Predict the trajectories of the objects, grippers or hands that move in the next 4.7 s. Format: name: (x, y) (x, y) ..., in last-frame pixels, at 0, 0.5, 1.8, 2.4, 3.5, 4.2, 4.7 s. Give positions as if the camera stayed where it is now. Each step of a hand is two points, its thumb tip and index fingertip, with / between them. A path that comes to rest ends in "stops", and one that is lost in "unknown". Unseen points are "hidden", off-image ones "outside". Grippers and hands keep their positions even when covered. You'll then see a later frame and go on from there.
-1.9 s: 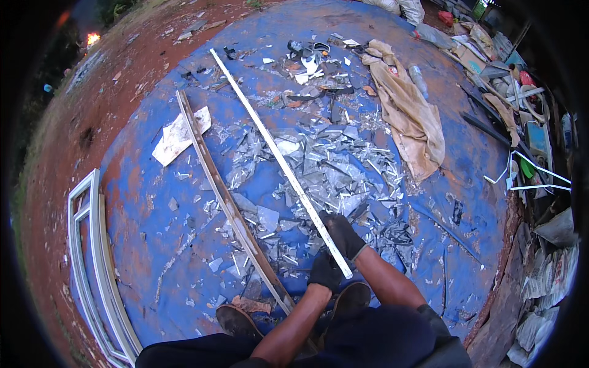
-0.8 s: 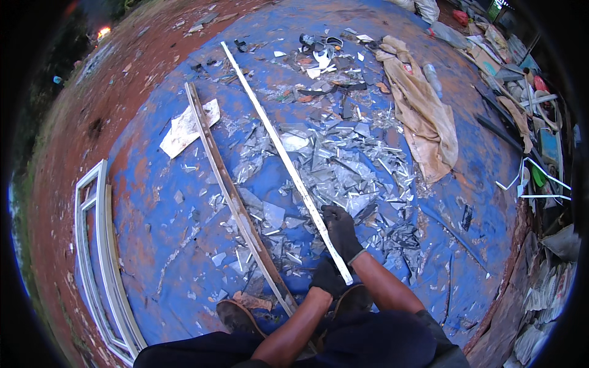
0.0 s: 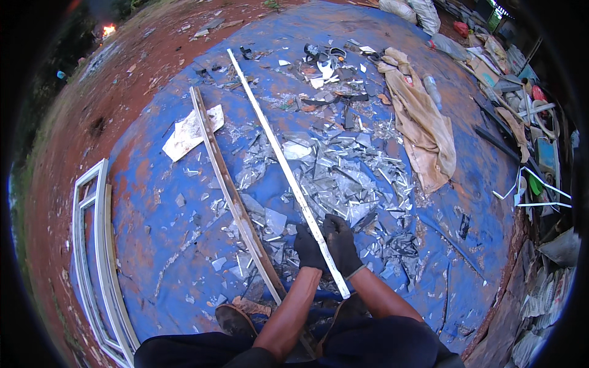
left hand: (296, 223)/(314, 227) (299, 230)/(311, 229) (289, 227)/(303, 229) (324, 223)/(329, 229) (315, 234)/(317, 239) (310, 248)/(317, 256) (305, 243)/(319, 248)
right hand: (327, 223)/(323, 226) (308, 230)/(300, 229) (299, 215)/(299, 217) (323, 230)/(322, 225) (320, 233)/(316, 241) (319, 233)/(319, 242) (309, 224)/(311, 230)

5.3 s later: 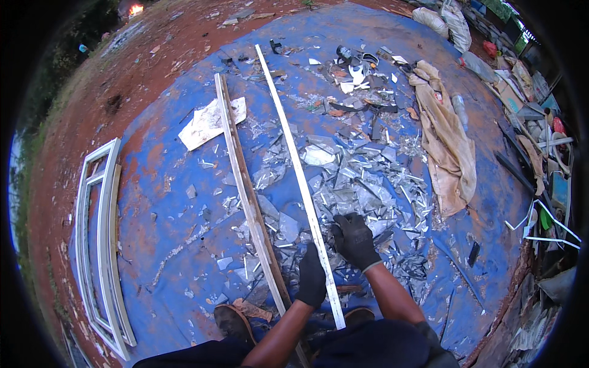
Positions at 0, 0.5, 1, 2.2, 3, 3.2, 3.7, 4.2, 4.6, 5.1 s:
long white frame strip with jagged edge: (300, 173) (304, 171) (305, 171) (314, 183) (318, 188) (316, 183) (314, 182) stops
left hand: (310, 246)/(325, 256) (319, 251)/(331, 255) (327, 258)/(335, 263) (343, 267)/(342, 267) (334, 261)/(337, 264) (324, 246)/(330, 249) (330, 257)/(339, 260) (324, 242)/(329, 251) (324, 243)/(331, 252) (318, 228)/(330, 237)
right hand: (340, 225)/(340, 217) (323, 217)/(317, 234) (331, 206)/(343, 192) (342, 247)/(345, 256) (345, 237)/(338, 249) (345, 240)/(337, 249) (346, 240)/(339, 253) (342, 244)/(333, 253) (343, 246)/(333, 253) (342, 247)/(338, 254)

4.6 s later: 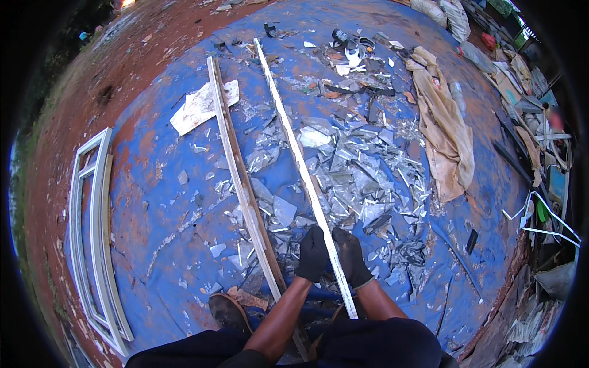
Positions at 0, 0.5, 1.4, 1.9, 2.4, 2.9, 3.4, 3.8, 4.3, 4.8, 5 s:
left hand: (317, 228)/(324, 238) (310, 212)/(323, 222) (311, 197)/(325, 220) (299, 202)/(316, 225) (299, 202)/(315, 224) (302, 213)/(317, 220) (306, 206)/(314, 207) (311, 198)/(320, 213) (306, 202)/(314, 208) stops
right hand: (337, 230)/(326, 238) (335, 231)/(332, 239) (339, 239)/(327, 244) (326, 249)/(323, 262) (330, 238)/(326, 255) (353, 218)/(371, 212) (326, 230)/(328, 239) (331, 244)/(332, 251) (343, 242)/(337, 247) (325, 231)/(328, 225) (323, 231)/(326, 230)

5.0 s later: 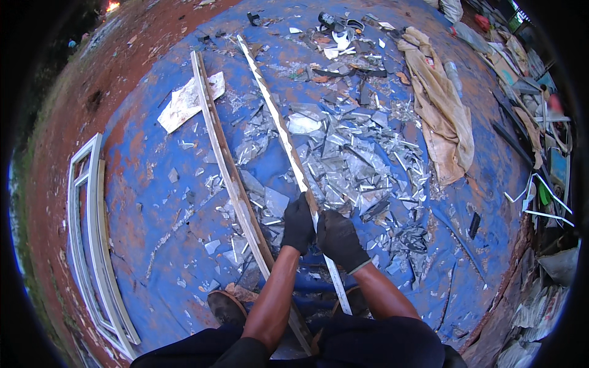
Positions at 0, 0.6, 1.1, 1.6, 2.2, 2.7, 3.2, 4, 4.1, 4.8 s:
long white frame strip with jagged edge: (295, 165) (295, 165) (298, 166) (296, 165) (295, 166) (285, 166) (303, 167) (309, 182) stops
left hand: (302, 193)/(309, 201) (306, 201)/(314, 207) (306, 205)/(318, 216) (309, 213)/(315, 221) (305, 215)/(316, 221) (298, 213)/(302, 226) (276, 204)/(278, 222) (323, 249)/(315, 248) (336, 251)/(332, 255) (328, 246)/(327, 257)
right hand: (319, 222)/(322, 220) (316, 202)/(330, 195) (325, 199)/(318, 213) (322, 197)/(320, 207) (318, 201)/(316, 211) (336, 202)/(336, 191) (334, 244)/(333, 247) (353, 290)/(356, 288) (349, 263)/(353, 263) (347, 243)/(343, 236)

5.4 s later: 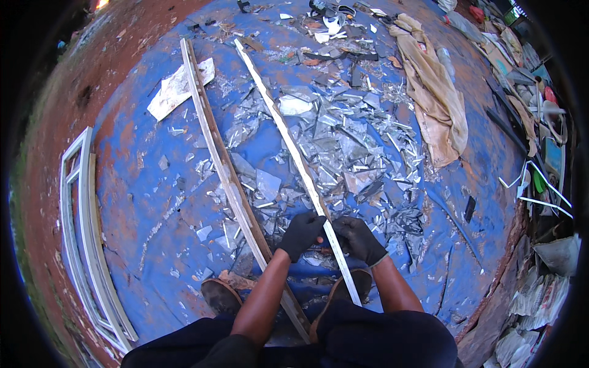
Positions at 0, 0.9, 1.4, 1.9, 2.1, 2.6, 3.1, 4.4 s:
left hand: (325, 219)/(323, 227) (324, 218)/(326, 221) (338, 234)/(339, 231) (341, 234)/(339, 226) (337, 237)/(335, 230) (325, 219)/(326, 226) (321, 222)/(324, 229) (335, 228)/(335, 235)
right hand: (333, 226)/(330, 229) (325, 206)/(324, 207) (332, 196)/(333, 203) (333, 196)/(327, 206) (332, 199)/(325, 206) (327, 202)/(326, 211) (332, 198)/(329, 211) (334, 200)/(330, 210)

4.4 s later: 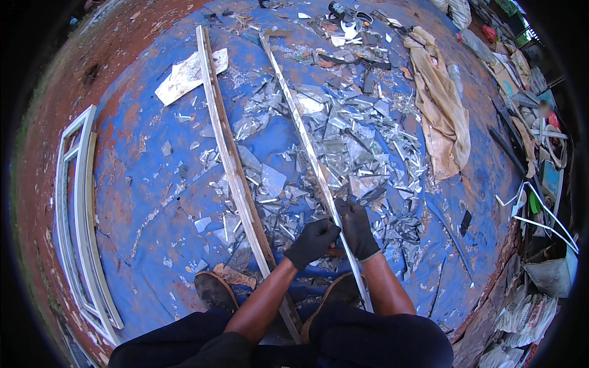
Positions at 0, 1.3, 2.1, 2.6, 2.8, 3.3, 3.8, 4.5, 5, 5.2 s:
long white frame strip with jagged edge: (314, 163) (302, 163) (303, 162) (299, 162) (297, 161) (298, 159) (302, 160) (292, 156) (313, 160) (305, 159)
left hand: (337, 230)/(335, 237) (307, 202)/(320, 212) (307, 195)/(320, 207) (298, 194)/(314, 206) (295, 194)/(311, 203) (299, 193)/(316, 205) (306, 192)/(318, 205) (297, 199)/(303, 205) (315, 202)/(299, 196) (325, 213)/(337, 220)
right hand: (338, 202)/(332, 212) (329, 221)/(319, 228) (335, 219)/(322, 230) (345, 221)/(352, 218) (319, 220)/(326, 212) (335, 202)/(335, 195) (316, 202)/(319, 206) (320, 196)/(317, 203) (324, 204)/(324, 210) (317, 200)/(327, 207)

